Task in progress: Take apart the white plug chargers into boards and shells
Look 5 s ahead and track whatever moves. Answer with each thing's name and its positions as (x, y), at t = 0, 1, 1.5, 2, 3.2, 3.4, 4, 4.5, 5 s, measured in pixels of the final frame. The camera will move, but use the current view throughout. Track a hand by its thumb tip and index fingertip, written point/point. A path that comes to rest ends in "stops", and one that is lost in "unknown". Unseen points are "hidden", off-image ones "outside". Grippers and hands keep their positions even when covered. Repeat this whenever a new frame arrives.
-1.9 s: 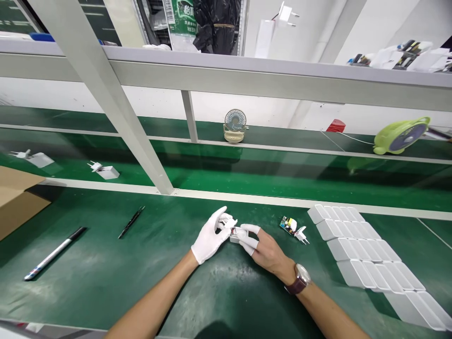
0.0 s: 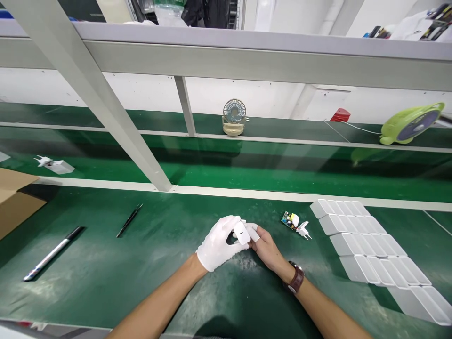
white plug charger: (242, 233) (239, 225) (237, 227) (241, 231) (235, 224) (235, 225) (235, 225) (236, 220) (236, 215)
black tweezers: (129, 220) (129, 220) (129, 220) (129, 220) (129, 220) (129, 220) (190, 246) (276, 225) (269, 228)
left hand: (244, 243)/(240, 219) (225, 224)/(226, 210) (218, 221)/(218, 206) (243, 240)/(240, 218) (231, 227)/(230, 217) (199, 212)/(197, 201) (186, 243)/(181, 251) (230, 231)/(223, 206) (235, 202)/(239, 206)
right hand: (247, 228)/(239, 227) (246, 238)/(238, 227) (245, 238)/(237, 227) (248, 228)/(239, 229) (247, 232)/(245, 221) (254, 231)/(251, 222) (244, 262)/(238, 247) (268, 224)/(259, 217) (270, 221)/(257, 216)

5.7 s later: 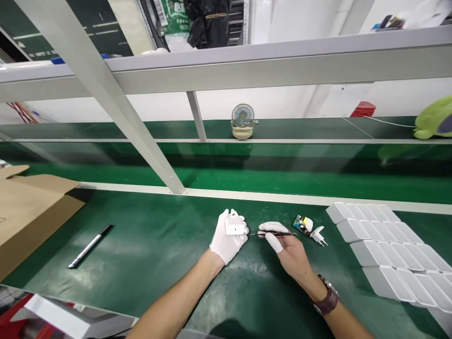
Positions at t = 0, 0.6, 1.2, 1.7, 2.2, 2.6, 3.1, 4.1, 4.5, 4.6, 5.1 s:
white plug charger: (235, 226) (243, 231) (235, 230) (239, 235) (240, 238) (239, 235) (240, 235) (239, 238) (239, 241) (239, 240) (238, 235)
black tweezers: (274, 234) (271, 241) (270, 249) (268, 251) (272, 252) (274, 240) (268, 247) (265, 253) (260, 247) (260, 246) (274, 242)
left hand: (230, 209)/(240, 217) (245, 219)/(252, 222) (234, 215)/(241, 219) (239, 217)/(244, 226) (240, 219)/(246, 225) (239, 217)/(242, 223) (240, 217)/(245, 225) (241, 220)/(245, 229) (240, 224)/(239, 230) (239, 223)/(238, 228) (233, 216)/(237, 223)
right hand: (268, 234)/(263, 229) (270, 244)/(264, 242) (259, 257)/(257, 247) (259, 255)/(255, 247) (261, 255)/(261, 249) (264, 245)/(263, 236) (260, 254)/(257, 245) (256, 256)/(250, 248) (253, 255)/(247, 246) (252, 255)/(247, 245) (263, 248)/(262, 240)

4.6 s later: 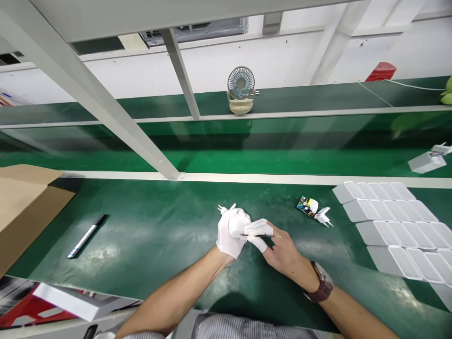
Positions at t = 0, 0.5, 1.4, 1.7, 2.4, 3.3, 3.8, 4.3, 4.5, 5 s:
white plug charger: (237, 227) (236, 221) (255, 225) (252, 227) (246, 231) (249, 227) (247, 225) (249, 224) (259, 222) (262, 228)
black tweezers: (261, 235) (277, 231) (293, 214) (252, 232) (161, 200) (147, 206) stops
left hand: (238, 209)/(237, 215) (231, 202)/(236, 209) (259, 246)/(248, 193) (250, 229)/(253, 225) (160, 203)/(161, 201) (197, 219)/(200, 214) (251, 248)/(248, 236) (250, 241)/(250, 230) (254, 238)/(245, 212) (261, 234)/(254, 211)
right hand: (252, 242)/(247, 233) (264, 234)/(263, 228) (286, 219)/(285, 208) (261, 252)/(262, 235) (257, 236)/(250, 224) (257, 237)/(248, 228) (257, 239)/(251, 238) (257, 234)/(250, 227) (268, 220)/(261, 215) (271, 221)/(260, 220)

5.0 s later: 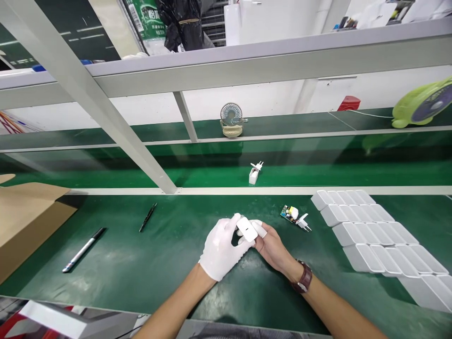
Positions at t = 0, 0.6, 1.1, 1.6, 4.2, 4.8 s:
white plug charger: (246, 230) (248, 216) (245, 223) (246, 228) (170, 167) (170, 167)
circuit board with white plug: (293, 217) (293, 217) (293, 217) (293, 217) (293, 217) (283, 216)
empty white charger shell: hidden hidden hidden hidden (306, 202) (232, 206)
left hand: (247, 237)/(240, 216) (235, 231)/(230, 212) (245, 239)/(240, 213) (248, 236)/(243, 214) (301, 222)/(304, 217) (233, 215)/(230, 200)

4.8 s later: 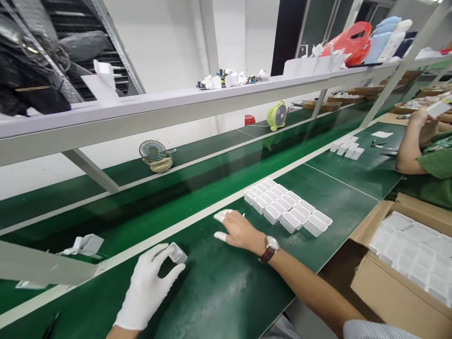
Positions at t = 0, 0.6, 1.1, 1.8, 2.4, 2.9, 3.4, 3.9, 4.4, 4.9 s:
circuit board with white plug: (232, 230) (225, 237) (208, 248) (206, 247) (199, 264) (200, 267) stops
empty white charger shell: (177, 254) (178, 260) (176, 264) (192, 267) (183, 273) (185, 277) stops
left hand: (181, 265)/(174, 249) (181, 270)/(169, 248) (182, 274)/(163, 250) (199, 276)/(190, 253) (189, 277)/(180, 253) (191, 279)/(186, 257) (193, 278)/(189, 259) stops
right hand: (217, 236)/(215, 218) (227, 243)/(220, 227) (211, 256)/(202, 238) (211, 253)/(202, 238) (206, 272)/(193, 255) (207, 275)/(193, 255) (207, 275)/(193, 256) (206, 275)/(191, 255) (208, 273)/(190, 255) (203, 277)/(189, 256)

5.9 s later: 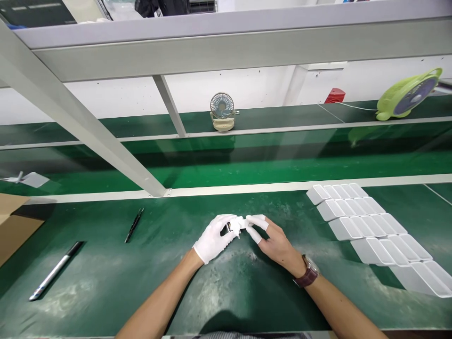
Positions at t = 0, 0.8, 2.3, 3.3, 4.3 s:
circuit board with white plug: (235, 227) (236, 231) (242, 235) (240, 237) (237, 239)
empty white charger shell: (239, 223) (238, 223) (231, 232) (230, 234) (229, 236)
left hand: (236, 231)/(239, 219) (235, 230)/(238, 217) (239, 233)/(234, 234) (236, 233)/(232, 236) (238, 235)/(230, 237)
right hand: (252, 232)/(246, 218) (247, 255)/(244, 248) (246, 244)/(244, 225) (249, 252)/(245, 233) (247, 253)/(242, 234)

